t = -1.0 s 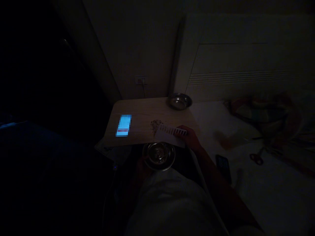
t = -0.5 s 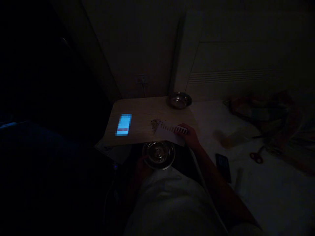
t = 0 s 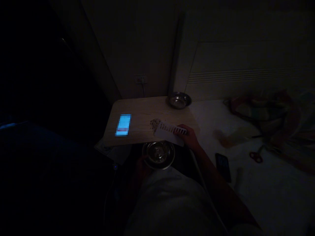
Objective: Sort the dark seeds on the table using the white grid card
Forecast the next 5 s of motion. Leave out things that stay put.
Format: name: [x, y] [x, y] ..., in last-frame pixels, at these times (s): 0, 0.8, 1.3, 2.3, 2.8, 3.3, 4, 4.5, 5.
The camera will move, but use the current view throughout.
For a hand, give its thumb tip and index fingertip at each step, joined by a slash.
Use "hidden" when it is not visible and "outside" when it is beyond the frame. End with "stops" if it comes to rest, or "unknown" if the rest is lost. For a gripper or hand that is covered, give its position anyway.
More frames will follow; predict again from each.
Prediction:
white grid card: [170, 132] [170, 134] [169, 133] [163, 135] [182, 123] [183, 123] [178, 123] [168, 128] [168, 129]
left hand: [148, 155]/[151, 151] [148, 155]/[151, 150] [148, 155]/[151, 151] [143, 153]/[145, 148] [139, 152]/[143, 148] [142, 153]/[146, 149] stops
right hand: [175, 133]/[176, 130] [175, 132]/[177, 130] [175, 132]/[176, 129] [168, 135]/[168, 133] [187, 125]/[189, 122] [189, 123]/[189, 121] [182, 126]/[181, 124] [173, 129]/[172, 128] [173, 130]/[173, 130]

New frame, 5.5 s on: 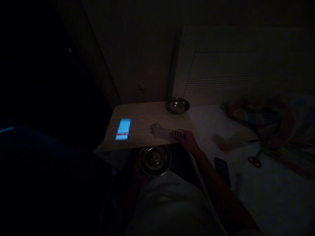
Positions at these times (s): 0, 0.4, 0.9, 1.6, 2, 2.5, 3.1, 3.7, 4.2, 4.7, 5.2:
white grid card: [168, 134] [168, 136] [171, 138] [171, 139] [169, 141] [169, 138] [163, 137] [162, 141] [168, 132] [165, 133] [167, 129]
right hand: [174, 136]/[173, 136] [174, 138]/[173, 138] [176, 140]/[175, 139] [177, 141]/[176, 140] [175, 144]/[175, 145] [174, 141]/[173, 141] [170, 139]/[167, 137] [171, 142]/[167, 141] [172, 136]/[172, 134] [169, 135]/[169, 133] [170, 132]/[171, 130]

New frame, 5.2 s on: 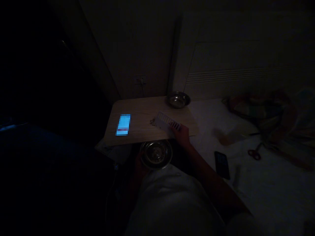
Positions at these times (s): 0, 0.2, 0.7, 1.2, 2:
white grid card: [167, 124] [167, 124] [165, 125] [165, 128] [156, 133]
round steel bowl with seeds: [156, 153] [156, 153] [156, 153] [156, 154] [149, 153]
right hand: [171, 127]/[171, 124] [171, 127]/[171, 123] [169, 128]/[167, 126] [169, 131]/[169, 129] [161, 136]/[160, 135]

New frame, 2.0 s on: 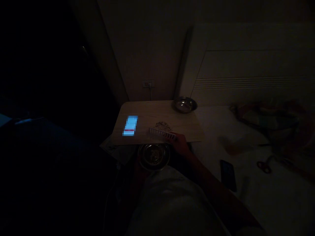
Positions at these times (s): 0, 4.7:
white grid card: [162, 136] [184, 130]
round steel bowl with seeds: [154, 155] [162, 155]
left hand: [144, 154]/[146, 150] [154, 162]/[151, 156]
right hand: [167, 139]/[166, 138] [189, 131]/[189, 129]

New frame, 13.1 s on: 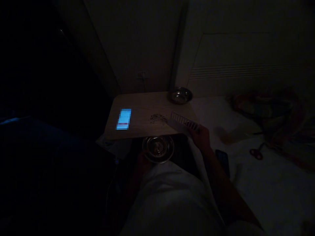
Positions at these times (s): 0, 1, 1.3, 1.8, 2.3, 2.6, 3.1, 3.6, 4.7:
white grid card: [184, 125] [161, 119] [165, 118] [164, 117] [163, 119] [161, 119] [160, 121] [159, 127] [167, 122]
round steel bowl with seeds: [158, 148] [158, 149] [158, 148] [158, 148] [157, 149] [154, 148] [153, 146] stops
pile of dark seeds: [158, 119] [158, 119] [157, 118] [155, 118] [152, 118] [154, 117] [157, 117] [157, 117] [152, 118]
left hand: [148, 151]/[149, 146] [149, 150]/[151, 147] [150, 154]/[147, 150] [148, 151]/[149, 147] [148, 150]/[149, 146] [144, 151]/[144, 147] [143, 148]/[145, 144] stops
right hand: [188, 127]/[187, 124] [166, 121]/[167, 121] [169, 120]/[169, 117] [167, 118]/[167, 116] [167, 120]/[167, 118] [166, 121]/[165, 119] [165, 124]/[164, 122] [164, 129]/[164, 128] [172, 124]/[172, 123]

